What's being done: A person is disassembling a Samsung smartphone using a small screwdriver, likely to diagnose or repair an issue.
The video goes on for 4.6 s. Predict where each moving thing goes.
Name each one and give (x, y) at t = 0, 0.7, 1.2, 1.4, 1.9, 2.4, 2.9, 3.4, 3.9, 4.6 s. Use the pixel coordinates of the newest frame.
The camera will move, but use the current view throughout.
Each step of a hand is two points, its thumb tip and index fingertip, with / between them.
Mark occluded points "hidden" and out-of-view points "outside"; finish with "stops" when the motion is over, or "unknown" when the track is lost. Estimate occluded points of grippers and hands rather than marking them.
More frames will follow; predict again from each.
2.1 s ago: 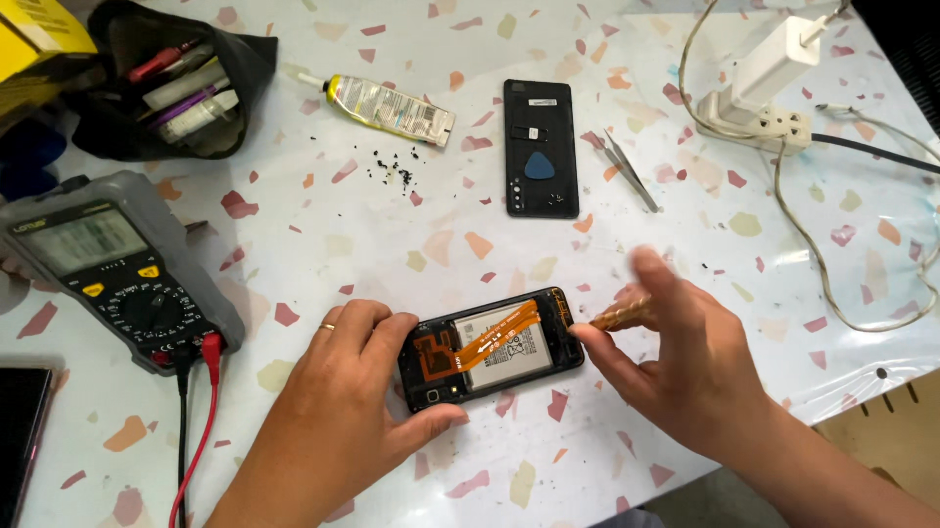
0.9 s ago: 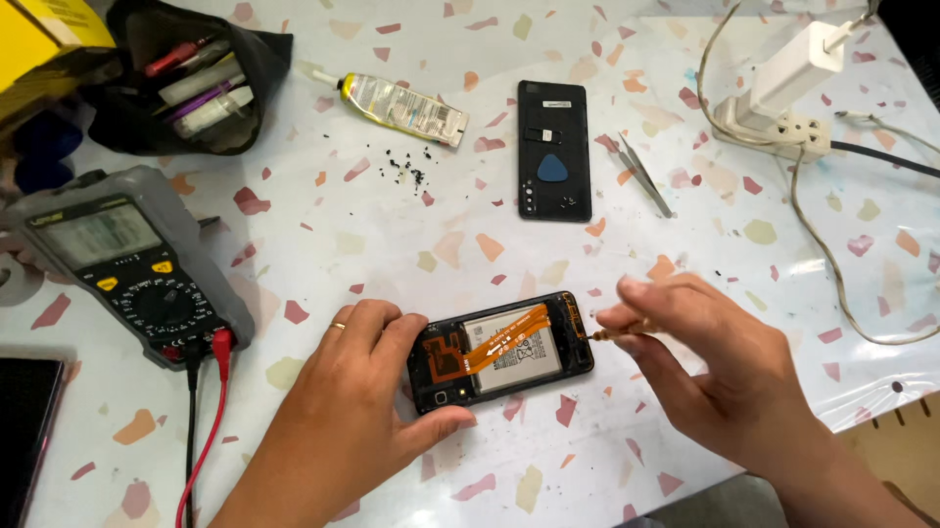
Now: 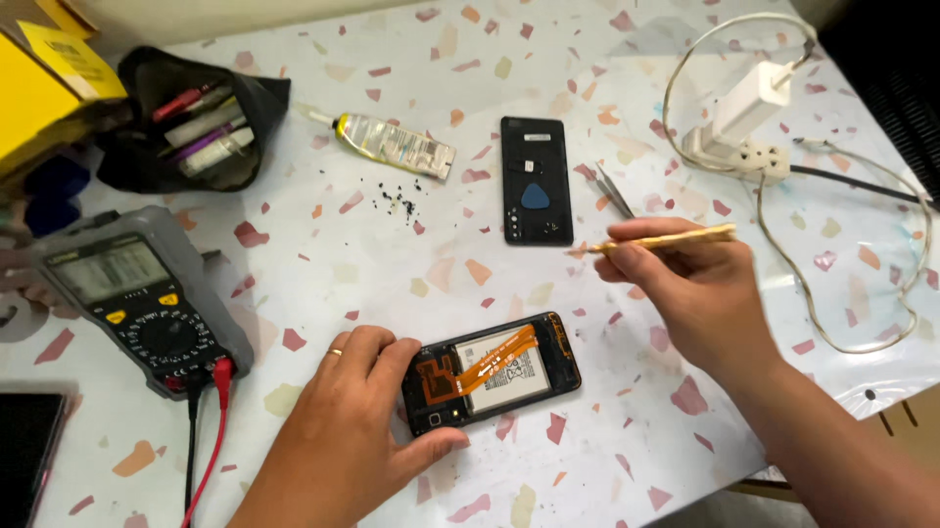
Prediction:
gold precision screwdriver: (654, 242) (616, 236) (616, 234) (621, 230) (632, 295) (621, 315) (619, 318) (620, 319) (620, 321) (549, 292)
right hand: (614, 255)/(609, 238) (586, 244)/(582, 224) (584, 243)/(582, 222) (589, 239)/(586, 222) (596, 305)/(591, 290) (588, 329)/(577, 309) (589, 331)/(576, 312) (588, 330)/(578, 312) (587, 331)/(577, 315) (541, 319)/(526, 292)

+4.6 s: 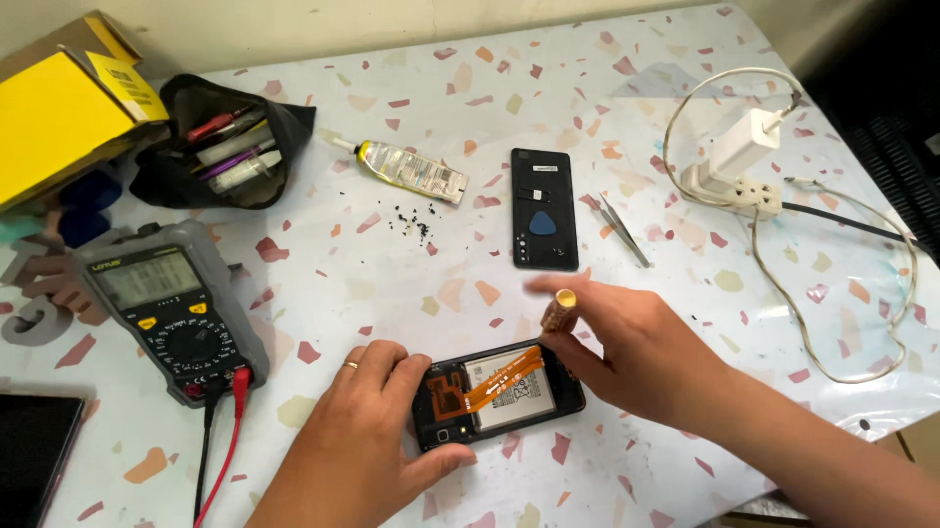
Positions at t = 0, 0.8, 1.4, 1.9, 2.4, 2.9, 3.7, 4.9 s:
gold precision screwdriver: (558, 314) (578, 319) (572, 317) (572, 318) (652, 248) (624, 250) (637, 254) (652, 407)
right hand: (550, 339)/(536, 313) (554, 337)/(564, 293) (560, 332)/(556, 273) (556, 338)/(549, 289) (612, 260)/(602, 251) (589, 255)/(593, 244) (595, 261)/(601, 249) (608, 415)/(603, 400)

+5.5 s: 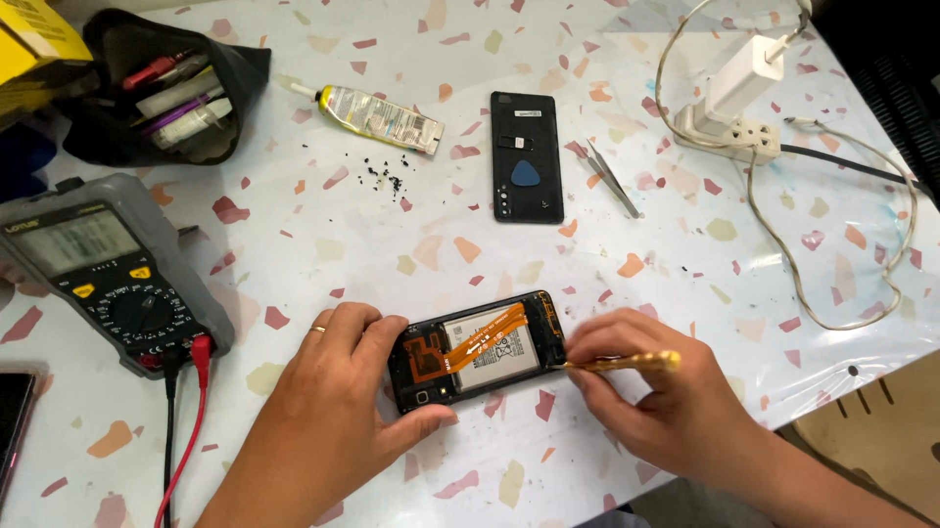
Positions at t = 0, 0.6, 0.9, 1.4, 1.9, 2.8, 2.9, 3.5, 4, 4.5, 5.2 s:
gold precision screwdriver: (621, 362) (583, 343) (588, 327) (563, 359) (564, 352) (574, 356) (586, 351) (626, 182) (620, 187) (621, 189) (647, 287)
right hand: (579, 371)/(575, 359) (560, 371)/(609, 312) (557, 365)/(608, 287) (569, 377)/(571, 332) (568, 367)/(567, 319) (566, 374)/(578, 339) (565, 374)/(589, 336) (588, 190)/(586, 184) (582, 192)/(585, 186) (584, 194)/(585, 186) (602, 297)/(599, 285)

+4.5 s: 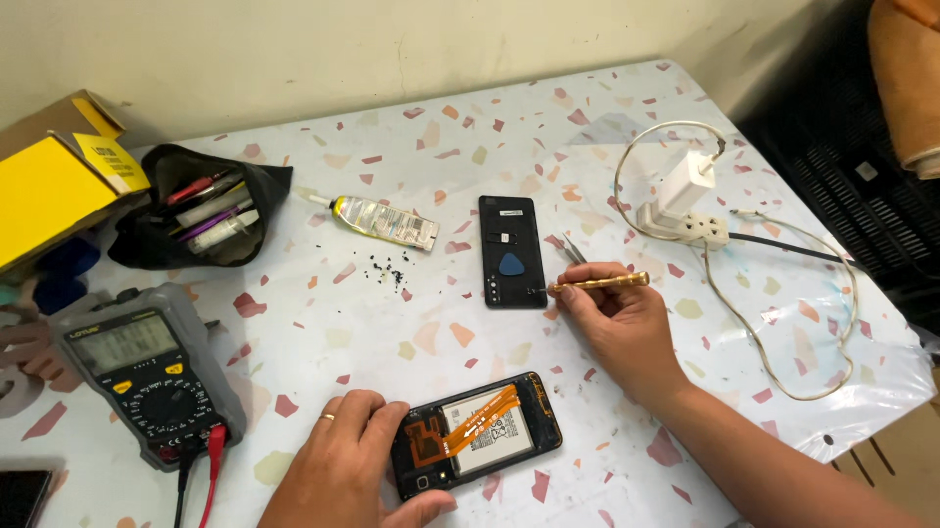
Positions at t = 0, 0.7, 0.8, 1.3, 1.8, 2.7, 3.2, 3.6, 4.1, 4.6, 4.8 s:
gold precision screwdriver: (593, 285) (622, 373) (618, 384) (606, 410) (599, 412) (556, 406) (551, 411) (554, 408) (547, 408) (551, 419) (597, 382)
right hand: (562, 290)/(563, 282) (584, 383)/(580, 372) (580, 396)/(575, 383) (574, 421)/(567, 409) (566, 420)/(559, 411) (544, 438)/(567, 340) (544, 437)/(545, 369) (548, 412)/(538, 364) (549, 414)/(523, 376) (536, 447)/(541, 398) (553, 412)/(540, 361)

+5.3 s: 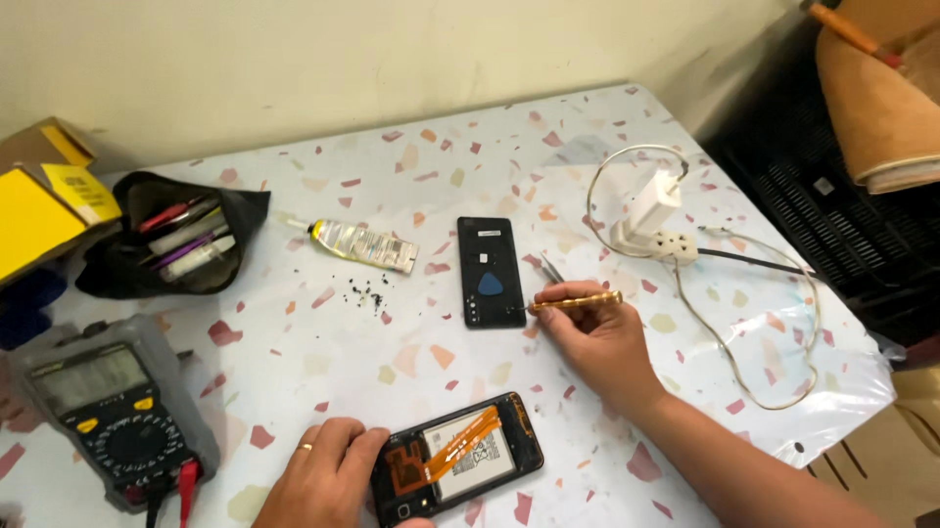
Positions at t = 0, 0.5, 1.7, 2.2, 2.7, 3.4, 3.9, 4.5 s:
gold precision screwdriver: (570, 304) (567, 303) (578, 397) (574, 399) (575, 398) (533, 383) (519, 402) (518, 393)
left hand: (436, 518)/(385, 432) (392, 485)/(380, 432) outside/(383, 440) stops
right hand: (543, 308)/(543, 296) (540, 309)/(537, 301) (540, 411)/(535, 396) (543, 414)/(535, 399) (543, 413)/(535, 400) (517, 415)/(510, 363) (502, 419)/(506, 379) (507, 412)/(509, 360)

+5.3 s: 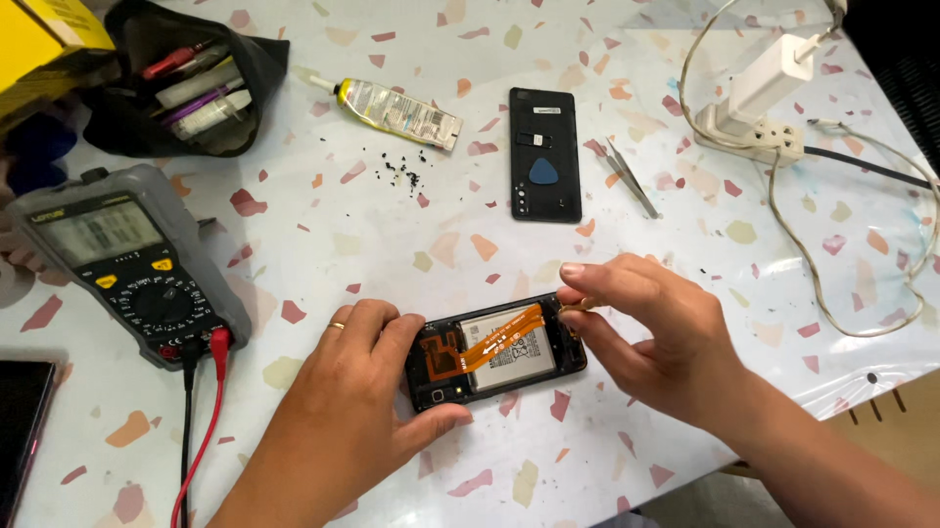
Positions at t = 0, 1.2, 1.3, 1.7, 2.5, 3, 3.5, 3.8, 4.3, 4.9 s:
gold precision screwdriver: (582, 305) (639, 200) (638, 200) (645, 200) (660, 206) (660, 289) (651, 296) (647, 295) (629, 269) (610, 269)
right hand: (571, 316)/(570, 276) (593, 206)/(594, 197) (594, 207)/(593, 196) (598, 206)/(597, 196) (608, 219)/(606, 206) (607, 300)/(600, 285) (603, 302)/(591, 287) (598, 301)/(588, 285) (591, 293)/(583, 247) (576, 301)/(661, 167)

